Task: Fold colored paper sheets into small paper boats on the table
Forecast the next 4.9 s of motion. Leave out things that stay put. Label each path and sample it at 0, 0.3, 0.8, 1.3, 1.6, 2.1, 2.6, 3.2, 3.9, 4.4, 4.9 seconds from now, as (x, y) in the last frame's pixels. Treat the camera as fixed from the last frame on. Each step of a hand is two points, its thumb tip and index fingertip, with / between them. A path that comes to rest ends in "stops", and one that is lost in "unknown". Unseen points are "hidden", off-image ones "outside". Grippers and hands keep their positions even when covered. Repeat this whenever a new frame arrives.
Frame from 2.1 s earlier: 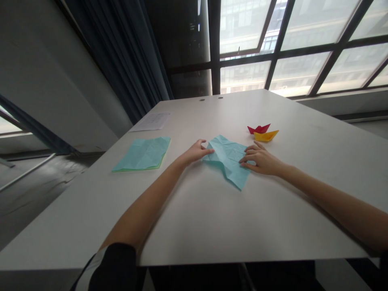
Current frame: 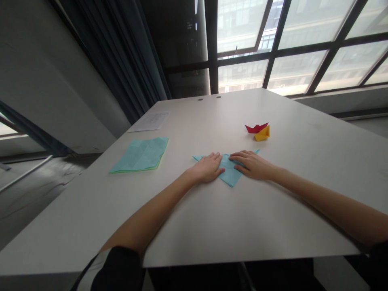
light blue paper sheet: (229, 168) (229, 168) (229, 167) (228, 165) (227, 167) (234, 162) (236, 159) (230, 149) (231, 157) (229, 156) (241, 184)
left hand: (225, 169)/(224, 156) (225, 171)/(221, 156) (217, 173)/(204, 152) (215, 174)/(204, 152) (215, 175)/(204, 151) (211, 164)/(198, 146) (213, 147)/(203, 141) (214, 148)/(213, 142) (214, 146)/(212, 145) (213, 144)/(212, 142) (215, 158)/(215, 156)
right hand: (236, 167)/(227, 159) (235, 171)/(228, 156) (246, 173)/(236, 153) (246, 169)/(239, 166) (244, 168)/(240, 168) (248, 143)/(248, 146) (248, 146)/(245, 141) (249, 144)/(247, 140) (244, 148)/(243, 146) (258, 132)/(246, 137) (243, 154)/(232, 150)

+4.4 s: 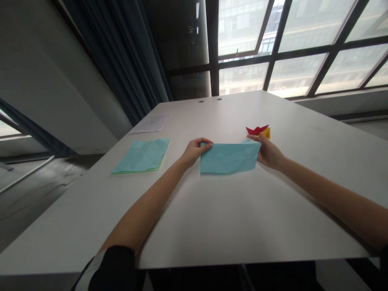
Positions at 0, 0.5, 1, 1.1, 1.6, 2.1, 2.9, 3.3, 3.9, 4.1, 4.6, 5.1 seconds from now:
light blue paper sheet: (229, 158) (241, 185) (231, 163) (231, 154) (230, 154) (229, 156) (231, 158) (231, 159) (233, 156) (232, 157) (229, 158) (232, 154)
left hand: (214, 145)/(212, 144) (216, 159)/(216, 157) (202, 140)/(208, 136) (201, 138)/(205, 135) (211, 149)/(211, 143) (215, 147)/(213, 141) (224, 147)/(222, 147) (224, 147)/(222, 148) (215, 147)/(214, 148) (213, 148)/(212, 147) (212, 150)/(212, 148) (208, 138)/(215, 149)
right hand: (258, 134)/(246, 139) (243, 156)/(232, 151) (249, 146)/(248, 141) (250, 144)/(250, 139) (248, 148)/(246, 142) (246, 147)/(245, 142) (244, 147)/(244, 147) (243, 148)/(241, 148) (249, 143)/(247, 140) (252, 140)/(249, 138) (250, 147)/(247, 136) (252, 141)/(252, 144)

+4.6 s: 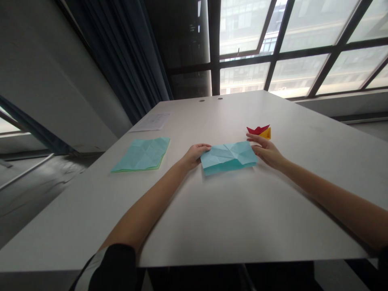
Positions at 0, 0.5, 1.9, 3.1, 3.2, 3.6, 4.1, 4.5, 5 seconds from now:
light blue paper sheet: (229, 158) (232, 153) (230, 156) (229, 153) (230, 152) (229, 150) (231, 150) (234, 172) (232, 162)
left hand: (212, 149)/(212, 147) (208, 137)/(215, 148) (217, 150)/(216, 145) (219, 146)/(216, 140) (219, 146)/(216, 142) (217, 144)/(215, 140) (217, 145)/(213, 135) (197, 133)/(207, 143) (212, 148)/(211, 143)
right hand: (250, 147)/(247, 135) (252, 141)/(252, 144) (247, 149)/(245, 144) (245, 146)/(246, 147) (247, 144)/(248, 144) (253, 138)/(253, 135) (249, 146)/(252, 129) (248, 156)/(239, 144) (264, 132)/(248, 133)

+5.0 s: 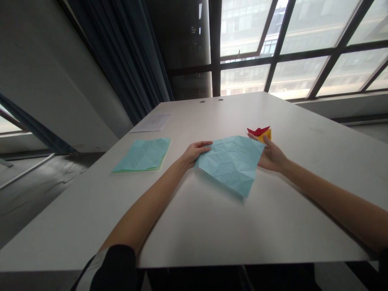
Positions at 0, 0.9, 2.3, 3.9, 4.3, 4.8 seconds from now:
light blue paper sheet: (233, 162) (228, 152) (229, 152) (241, 164) (231, 154) (233, 158)
left hand: (212, 149)/(212, 144) (214, 146)/(211, 141) (209, 143)/(208, 144) (223, 151)/(221, 151) (212, 143)/(204, 136) (217, 149)/(216, 143)
right hand: (264, 133)/(248, 134) (247, 147)/(244, 143) (255, 142)/(250, 132) (251, 141)/(239, 147) (248, 145)/(253, 131) (246, 148)/(243, 141)

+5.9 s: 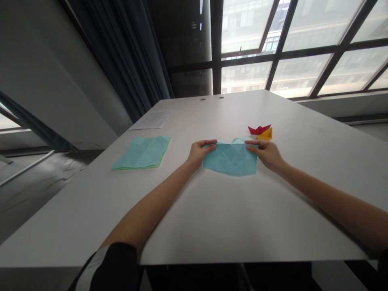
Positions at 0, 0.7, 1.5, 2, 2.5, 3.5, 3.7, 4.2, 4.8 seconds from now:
light blue paper sheet: (232, 157) (231, 151) (232, 159) (232, 162) (231, 158) (233, 162) (233, 161) (234, 163) (236, 165)
left hand: (218, 146)/(217, 142) (217, 148)/(216, 141) (219, 150)/(218, 143) (223, 150)/(222, 143) (220, 146)/(219, 144) (223, 149)/(222, 146) (224, 151)/(223, 145) (225, 153)/(225, 147) (226, 155)/(227, 148)
right hand: (247, 147)/(245, 143) (249, 146)/(247, 136) (247, 152)/(243, 144) (244, 152)/(240, 146) (247, 147)/(245, 144) (244, 149)/(242, 147) (244, 151)/(240, 146) (242, 156)/(237, 144) (243, 155)/(237, 149)

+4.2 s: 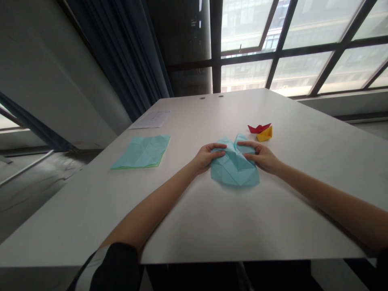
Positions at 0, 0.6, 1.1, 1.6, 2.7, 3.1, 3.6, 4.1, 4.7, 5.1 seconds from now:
light blue paper sheet: (234, 162) (237, 165) (236, 163) (233, 159) (233, 159) (228, 144) (225, 140) (234, 153) (232, 165) (226, 156)
left hand: (226, 153)/(225, 147) (227, 155)/(227, 147) (224, 153)/(224, 145) (220, 149)/(219, 143) (220, 148)/(221, 148) (212, 140)/(211, 140) (213, 137)/(210, 137) (226, 154)/(223, 146) (232, 157)/(229, 151) (213, 146)/(214, 144)
right hand: (243, 156)/(237, 144) (244, 155)/(237, 148) (246, 149)/(243, 147) (248, 149)/(246, 143) (246, 147)/(246, 143) (251, 141)/(250, 136) (249, 144)/(243, 140) (247, 146)/(242, 141) (246, 165)/(231, 155) (249, 157)/(238, 150)

